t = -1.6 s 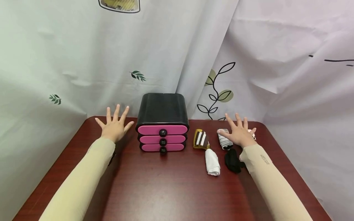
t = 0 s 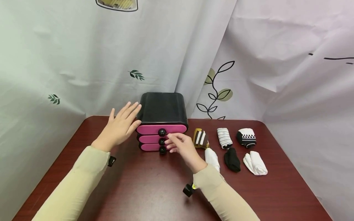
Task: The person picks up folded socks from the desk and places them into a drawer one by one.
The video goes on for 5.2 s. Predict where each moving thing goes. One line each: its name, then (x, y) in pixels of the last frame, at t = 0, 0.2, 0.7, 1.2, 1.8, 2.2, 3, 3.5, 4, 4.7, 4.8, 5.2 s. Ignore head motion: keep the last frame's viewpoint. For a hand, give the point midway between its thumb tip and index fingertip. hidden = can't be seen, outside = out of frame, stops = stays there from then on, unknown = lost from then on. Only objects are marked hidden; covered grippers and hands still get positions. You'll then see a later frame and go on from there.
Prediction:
pink drawer with black knob: (162, 129) (162, 129) (162, 128) (162, 131) (162, 139) (160, 145) (161, 150) stops
right hand: (164, 137) (160, 136) (156, 134) (156, 138) (158, 152) (156, 166) (157, 178) (171, 178) (194, 159) (205, 134) (205, 135) (201, 140)

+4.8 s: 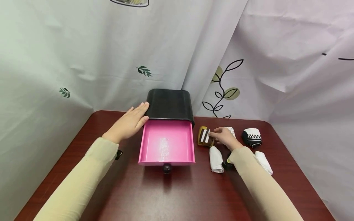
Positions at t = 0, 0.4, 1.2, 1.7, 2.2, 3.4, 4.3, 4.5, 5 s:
brown, white and mustard striped socks: (205, 136) (205, 137) (207, 136) (211, 132) (208, 125) (170, 130) (159, 135) stops
right hand: (210, 133) (206, 138) (208, 136) (212, 129) (210, 122) (172, 128) (159, 131) (158, 130) (161, 131)

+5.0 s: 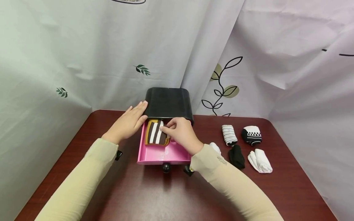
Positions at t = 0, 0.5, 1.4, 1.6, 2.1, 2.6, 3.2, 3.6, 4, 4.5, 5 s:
white folded socks: (215, 149) (215, 149) (215, 149) (215, 149) (213, 154) (212, 155) (212, 152) (210, 146) (210, 140) (201, 133) (184, 131)
right hand: (160, 129) (173, 124) (211, 135) (215, 141) (214, 155) (212, 157) (211, 151) (209, 142) (209, 137) (200, 127) (184, 126)

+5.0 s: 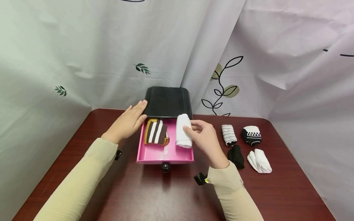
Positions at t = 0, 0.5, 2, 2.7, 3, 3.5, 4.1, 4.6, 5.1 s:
pink drawer with black knob: (165, 149) (165, 149) (165, 149) (165, 149) (165, 149) (166, 148) (166, 143) (165, 141) (167, 130)
white folded socks: (184, 131) (177, 136) stops
right hand: (184, 126) (177, 127) (166, 167) (158, 180) (157, 177) (158, 176) (158, 165) (156, 157) (160, 143)

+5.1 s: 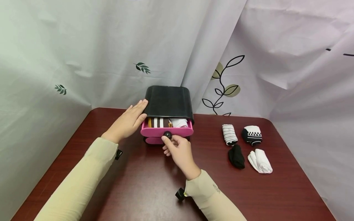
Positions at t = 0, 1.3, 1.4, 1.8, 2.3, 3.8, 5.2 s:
pink drawer with black knob: hidden (164, 133) (164, 133) (164, 133) (166, 133) (166, 144) (166, 153)
right hand: (160, 143) (163, 135) (164, 136) (166, 139) (162, 137) (163, 161) (161, 181)

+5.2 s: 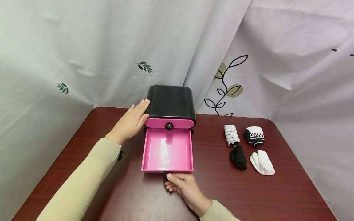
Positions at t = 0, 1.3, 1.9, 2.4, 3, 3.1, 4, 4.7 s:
right hand: (162, 181) (163, 185) (198, 160) (224, 134) (232, 128) (233, 129) (230, 134) (223, 131)

